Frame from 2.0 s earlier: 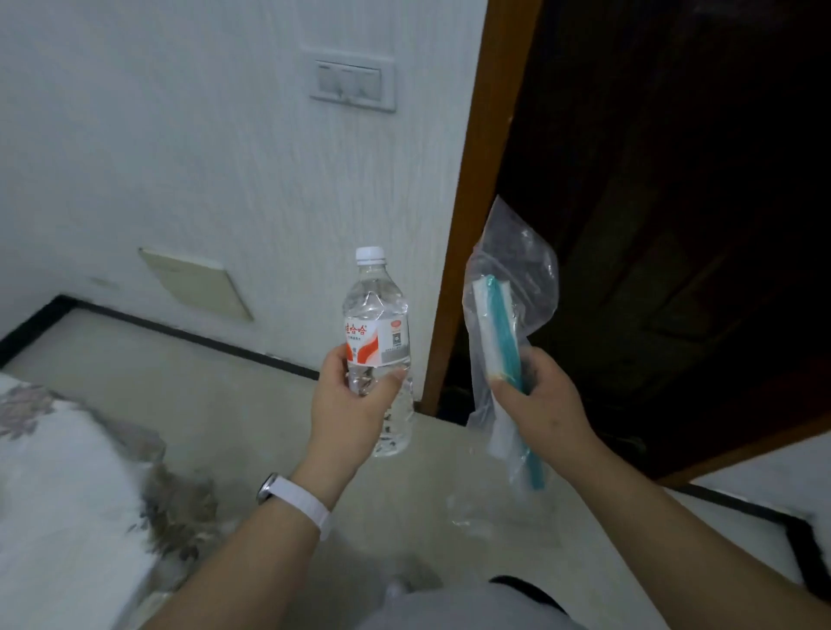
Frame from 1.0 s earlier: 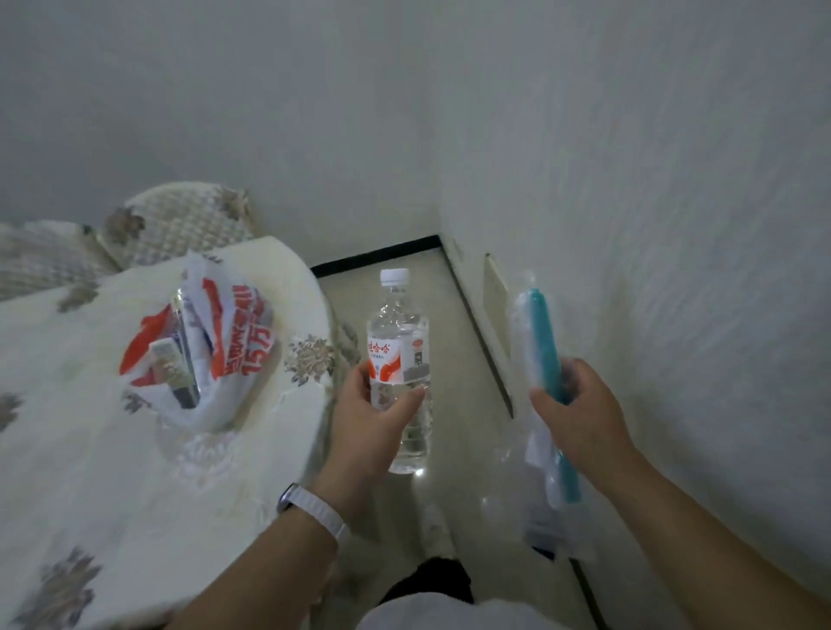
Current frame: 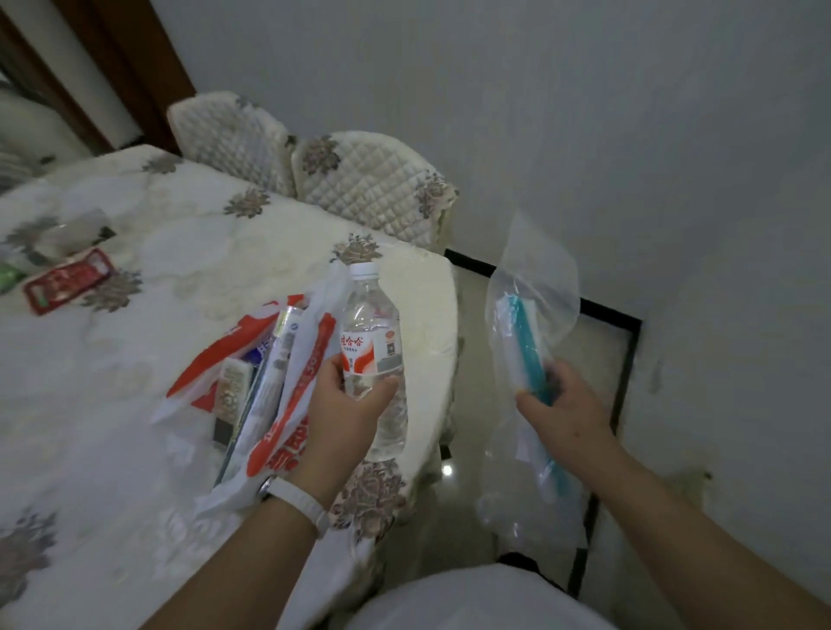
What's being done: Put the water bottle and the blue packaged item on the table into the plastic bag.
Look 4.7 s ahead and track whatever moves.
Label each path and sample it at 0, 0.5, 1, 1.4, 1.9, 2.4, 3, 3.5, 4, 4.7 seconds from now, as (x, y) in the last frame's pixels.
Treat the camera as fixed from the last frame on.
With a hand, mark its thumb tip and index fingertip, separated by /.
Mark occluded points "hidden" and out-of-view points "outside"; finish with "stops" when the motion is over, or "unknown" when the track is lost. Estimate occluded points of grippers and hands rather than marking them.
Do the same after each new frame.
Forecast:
clear water bottle with red and white label: (373, 357) (235, 379) (180, 379) (198, 390) (276, 339) (330, 398) (323, 453) stops
teal-blue item in clear wrapper: (528, 374) (399, 296) (299, 322) (306, 321) (364, 302) (342, 300) (325, 350) (275, 358) (195, 379) (265, 421)
white plastic bag with red print: (260, 396) (260, 396) (260, 396) (260, 396) (260, 396) (260, 396) (260, 396) (260, 396) (314, 399) (304, 406)
left hand: (395, 376)/(372, 352) (266, 381)/(230, 377) (213, 380)/(165, 380) (231, 387)/(182, 390) (310, 335)/(267, 331) (341, 406)/(317, 389) (289, 485)/(271, 463) (255, 511)/(241, 503) (176, 499)/(191, 505) (147, 509)/(152, 515)
right hand: (519, 391)/(528, 373) (399, 313)/(398, 301) (308, 338)/(300, 322) (322, 334)/(319, 321) (379, 319)/(369, 311) (355, 317)/(346, 311) (343, 358)/(336, 352) (292, 374)/(277, 368) (201, 400)/(193, 379) (271, 435)/(270, 415)

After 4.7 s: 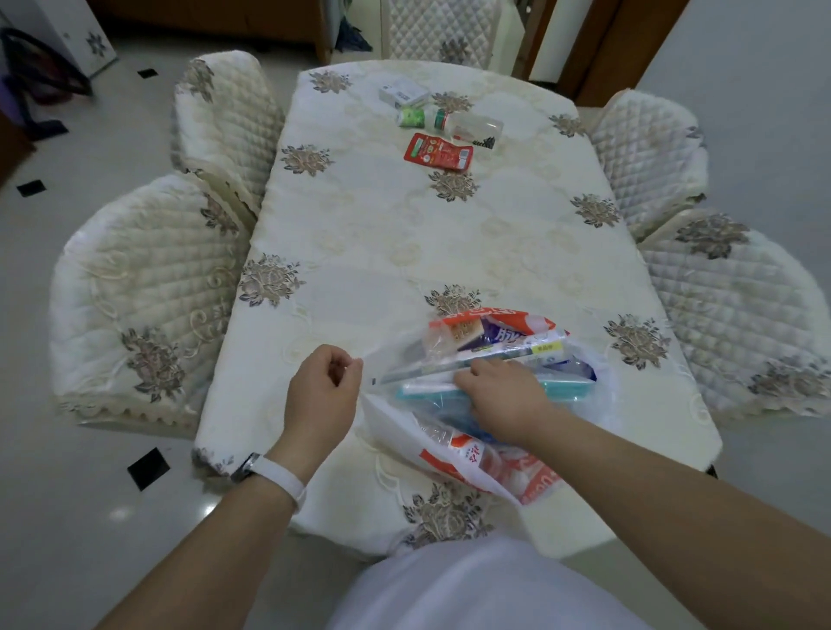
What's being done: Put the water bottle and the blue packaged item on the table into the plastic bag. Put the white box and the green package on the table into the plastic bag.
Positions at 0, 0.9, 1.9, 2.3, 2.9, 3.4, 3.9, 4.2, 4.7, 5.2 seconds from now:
teal-blue item in clear wrapper: (457, 391) (518, 406) (518, 406) (518, 406) (518, 406) (518, 406) hidden hidden hidden hidden
white plastic bag with red print: (483, 409) (477, 407) (488, 401) (479, 407) (479, 375) stops
left hand: (354, 361)/(353, 370) (405, 409)/(379, 402) (481, 417)/(446, 391) (427, 402)/(417, 386) (467, 431)/(452, 403) (237, 531)/(222, 479) outside outside outside outside
right hand: (450, 405)/(461, 389) (500, 370)/(503, 356) (547, 366)/(555, 347) (478, 374)/(494, 357) (512, 400)/(504, 373) (318, 495)/(314, 438) outside outside outside outside

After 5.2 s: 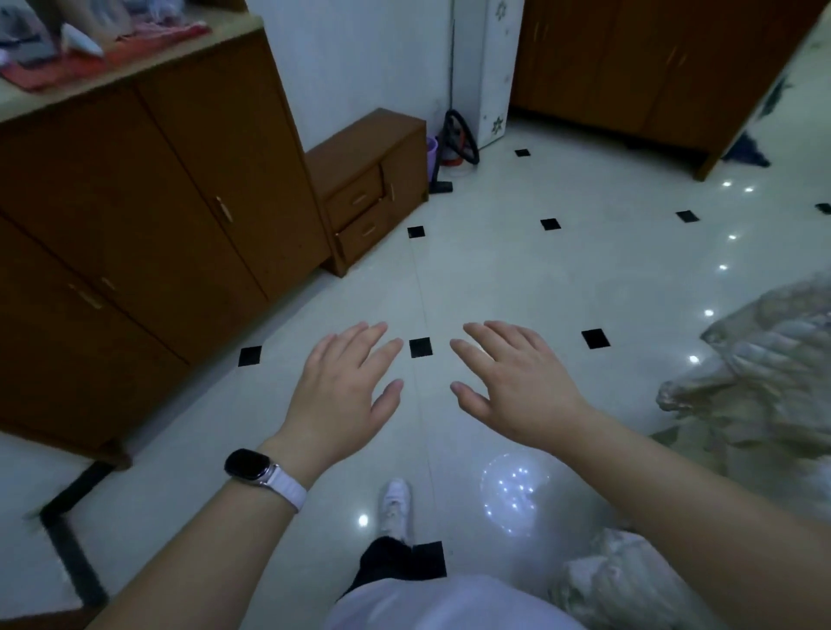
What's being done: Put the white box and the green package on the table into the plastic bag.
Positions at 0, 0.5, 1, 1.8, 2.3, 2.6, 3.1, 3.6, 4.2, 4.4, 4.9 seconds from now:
left hand: (393, 382)/(390, 347) (447, 226)/(456, 209) (595, 160)/(603, 149) (793, 120)/(810, 115) outside outside outside outside outside outside outside
right hand: (461, 381)/(467, 346) (501, 235)/(518, 218) (636, 179)/(653, 171) outside outside outside outside outside outside outside outside

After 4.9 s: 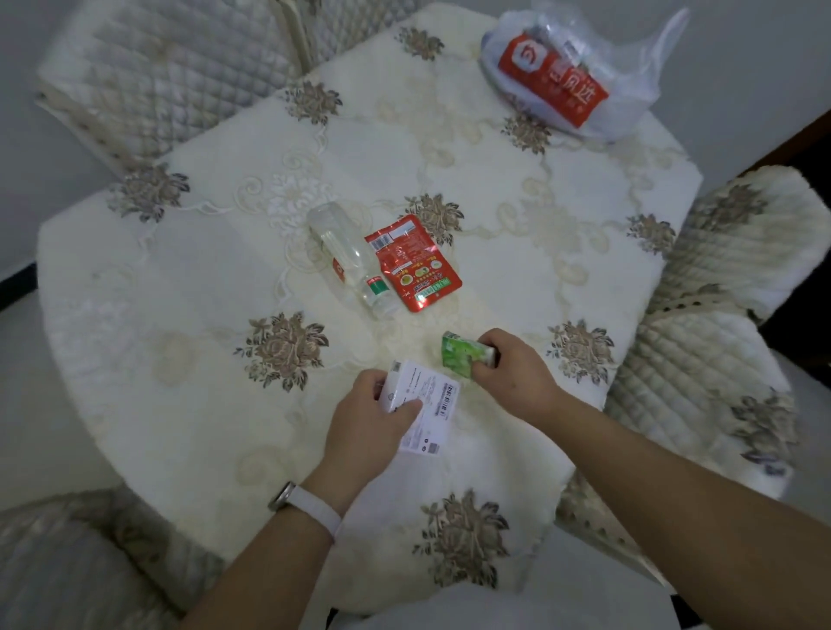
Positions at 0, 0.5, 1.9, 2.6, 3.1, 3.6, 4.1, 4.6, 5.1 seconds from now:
white box with barcode: (423, 408) (614, 447) outside outside outside outside (789, 45) outside outside
small green package: (466, 355) (742, 426) outside outside outside outside (817, 34) outside outside
left hand: (414, 399)/(398, 386) (641, 456)/(619, 438) outside outside outside outside (795, 35)/(785, 34) outside outside
right hand: (476, 364)/(477, 358) (749, 436)/(758, 430) outside outside outside outside (820, 36)/(822, 36) outside outside

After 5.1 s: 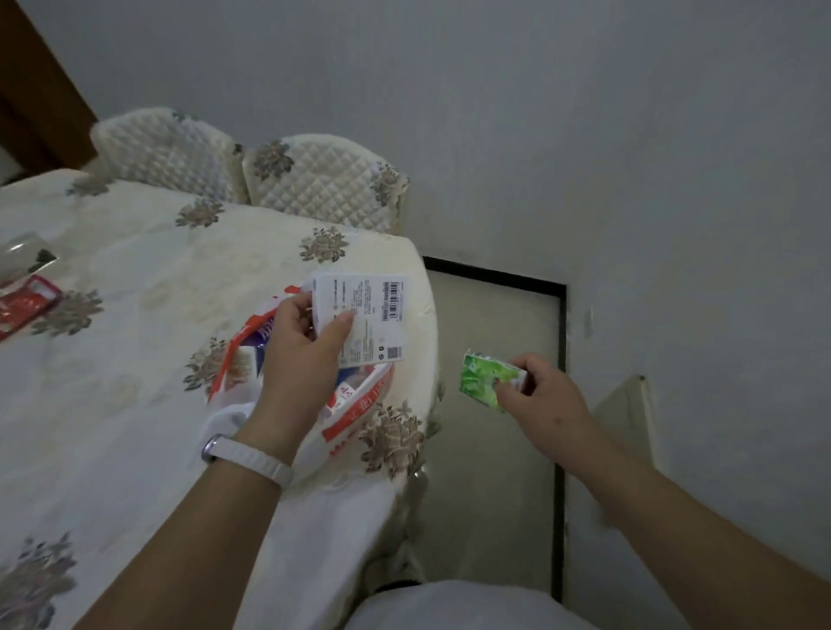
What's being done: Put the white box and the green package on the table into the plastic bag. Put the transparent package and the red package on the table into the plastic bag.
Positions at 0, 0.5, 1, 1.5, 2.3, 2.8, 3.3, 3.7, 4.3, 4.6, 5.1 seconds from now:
white box with barcode: (358, 320) (312, 329) (309, 347) (310, 356) (316, 357) stops
small green package: (491, 379) (382, 318) (358, 327) (363, 324) (379, 387) hidden hidden hidden hidden hidden hidden
left hand: (343, 312)/(328, 299) (298, 327)/(286, 318) (293, 360)/(276, 345) (306, 370)/(261, 365) outside unknown
right hand: (499, 381)/(504, 385) (393, 327)/(388, 320) (363, 342)/(360, 341) (371, 343)/(364, 332) (240, 622)/(207, 585) outside unknown

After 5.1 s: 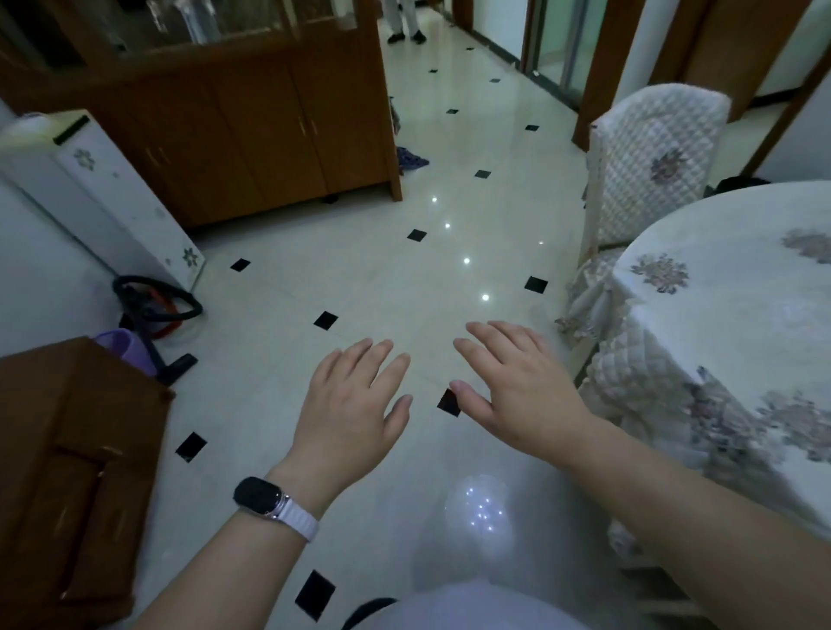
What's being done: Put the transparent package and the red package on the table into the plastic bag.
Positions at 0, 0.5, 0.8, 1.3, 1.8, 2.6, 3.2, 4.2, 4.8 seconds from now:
flat red pouch: outside outside outside outside outside outside outside outside (781, 239)
left hand: (400, 395)/(394, 359) (424, 247)/(428, 226) (430, 191)/(438, 177) (545, 181)/(556, 171) (697, 181)/(720, 171) outside outside outside (815, 196)/outside
right hand: (458, 379)/(468, 345) (463, 250)/(479, 235) (474, 202)/(494, 193) (586, 209)/(609, 204) (743, 210)/(769, 218) outside outside outside (823, 238)/(816, 239)

